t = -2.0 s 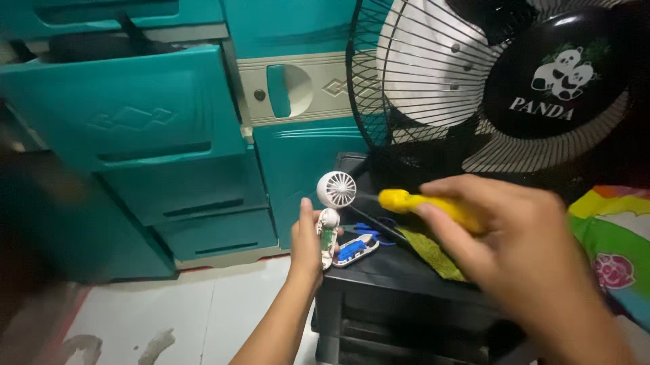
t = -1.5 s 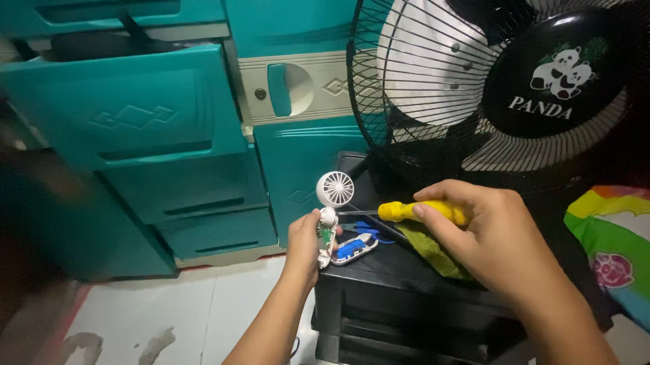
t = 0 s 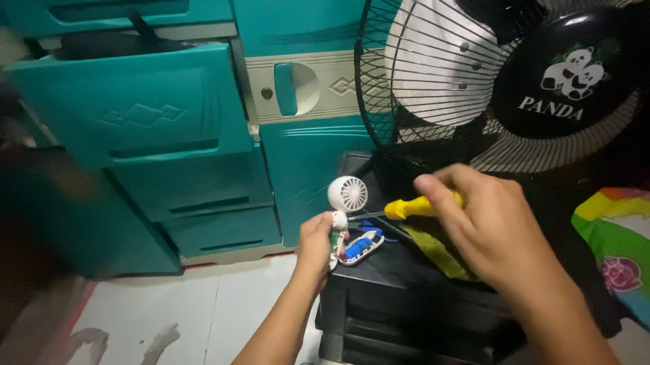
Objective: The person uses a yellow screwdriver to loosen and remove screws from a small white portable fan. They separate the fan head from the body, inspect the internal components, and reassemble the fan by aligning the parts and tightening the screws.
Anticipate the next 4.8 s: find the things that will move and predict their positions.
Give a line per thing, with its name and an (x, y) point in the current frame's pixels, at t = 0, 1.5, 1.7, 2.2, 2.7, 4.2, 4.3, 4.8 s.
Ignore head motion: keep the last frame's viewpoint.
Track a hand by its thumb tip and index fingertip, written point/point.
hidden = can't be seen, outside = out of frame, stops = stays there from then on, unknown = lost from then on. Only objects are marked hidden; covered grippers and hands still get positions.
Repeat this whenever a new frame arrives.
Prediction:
yellow screwdriver: (408, 208) (400, 222) (405, 225) (393, 221) (404, 217) (404, 219) (410, 211) (405, 211)
right hand: (425, 184)/(433, 190) (404, 222)/(406, 208) (406, 238)/(390, 200) (401, 213)/(425, 218) (427, 197)/(448, 207) (396, 230)/(394, 200) (401, 200)/(424, 158) (430, 197)/(466, 158)

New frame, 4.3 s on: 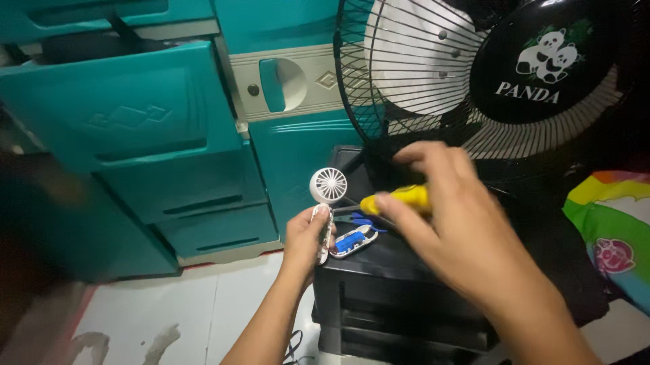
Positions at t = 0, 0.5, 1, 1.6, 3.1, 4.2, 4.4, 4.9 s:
yellow screwdriver: (388, 202) (389, 203) (390, 204) (389, 206) (398, 210) (400, 207) (401, 197) (397, 197)
right hand: (378, 192)/(400, 149) (412, 188)/(447, 148) (392, 185)/(414, 141) (416, 199)/(434, 167) (434, 192)/(448, 222) (441, 184)/(445, 199) (410, 201)/(415, 156) (411, 202)/(403, 168)

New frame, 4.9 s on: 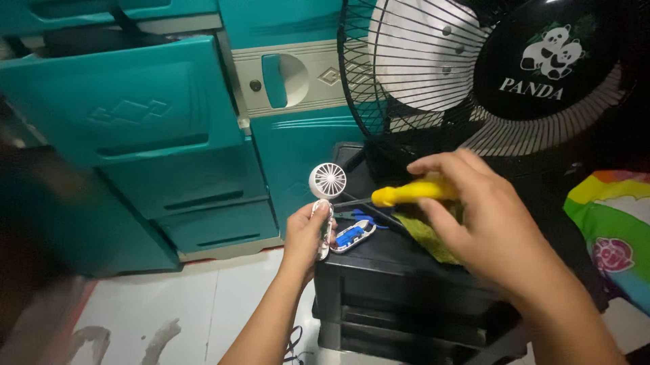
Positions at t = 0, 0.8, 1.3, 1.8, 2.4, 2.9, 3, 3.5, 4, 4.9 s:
yellow screwdriver: (400, 194) (403, 190) (402, 194) (401, 193) (404, 195) (400, 191) (399, 193) (401, 196) (418, 207) (412, 221)
left hand: (325, 203)/(333, 213) (326, 204)/(333, 208) (332, 209)/(336, 207) (327, 203)/(334, 212) (329, 208)/(334, 209) (330, 210)/(332, 205) (332, 210)/(331, 202) (332, 210)/(332, 201) (332, 213)/(327, 197) (332, 212)/(329, 204)
right hand: (415, 199)/(407, 165) (427, 198)/(420, 174) (424, 204)/(416, 181) (425, 201)/(418, 178) (429, 202)/(419, 180) (422, 196)/(420, 174) (419, 197)/(419, 177) (427, 202)/(423, 182) (445, 207)/(441, 209) (435, 235)/(432, 222)

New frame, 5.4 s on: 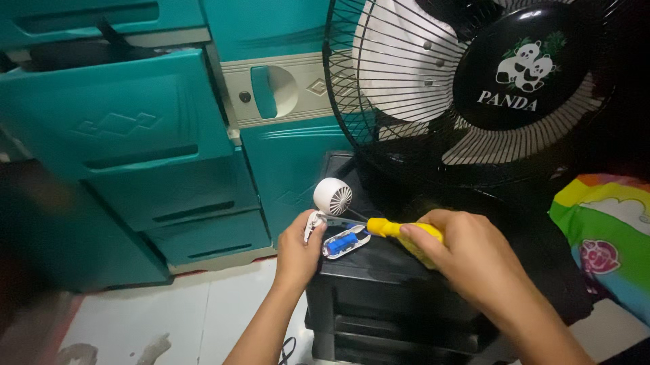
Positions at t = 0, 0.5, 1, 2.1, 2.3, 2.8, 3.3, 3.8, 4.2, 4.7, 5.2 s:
yellow screwdriver: (391, 229) (393, 225) (397, 220) (395, 228) (396, 233) (389, 223) (387, 225) (391, 223) (396, 220) (396, 216) (390, 226)
right hand: (400, 229)/(417, 234) (405, 220)/(417, 226) (409, 223)/(417, 211) (402, 238)/(406, 219) (417, 208)/(423, 230) (393, 228)/(408, 196) (399, 223)/(413, 204) (408, 213)/(417, 218) (404, 236)/(405, 195) (409, 210)/(420, 176) (402, 218)/(395, 195)

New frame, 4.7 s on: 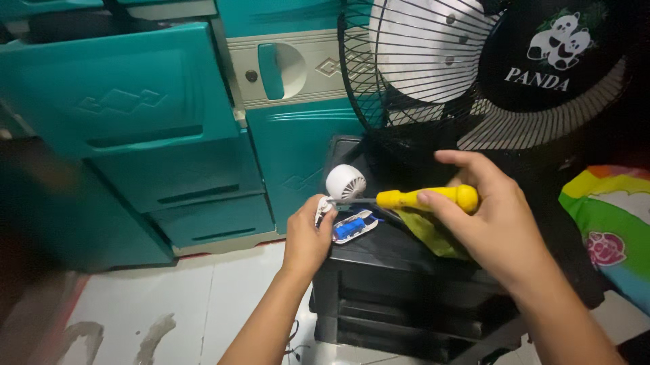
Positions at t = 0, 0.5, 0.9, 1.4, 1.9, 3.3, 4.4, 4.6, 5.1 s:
yellow screwdriver: (408, 200) (402, 210) (405, 205) (408, 199) (407, 204) (412, 208) (409, 218) (420, 216) (430, 218)
right hand: (424, 194)/(435, 159) (416, 202)/(408, 178) (434, 195)/(447, 168) (445, 183)/(442, 164) (445, 186)/(446, 174) (430, 214)/(441, 162) (429, 214)/(426, 199) (438, 232)/(437, 193) (444, 229)/(443, 206)

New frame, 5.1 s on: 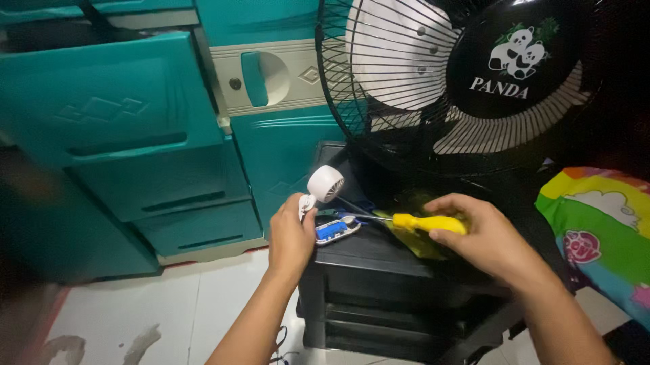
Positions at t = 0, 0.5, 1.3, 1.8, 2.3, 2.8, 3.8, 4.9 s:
yellow screwdriver: (412, 222) (405, 210) (420, 232) (420, 232) (420, 232) (420, 232) (420, 232) hidden
small white portable fan: (313, 200) (318, 198) (334, 211) (342, 205) (336, 207) (327, 206) (329, 221) (334, 212)
left hand: (312, 208)/(306, 199) (324, 206)/(316, 202) (328, 209)/(321, 193) (323, 206)/(320, 192) (314, 208)/(317, 195) (311, 212)/(308, 198) (318, 229)/(318, 196) (327, 221)/(320, 197)
right hand: (425, 232)/(424, 210) (421, 224)/(419, 201) (352, 239)/(347, 193) (361, 229)/(364, 192) (352, 223)/(363, 192) (345, 228)/(352, 195) (348, 239)/(349, 197) (364, 216)/(367, 196)

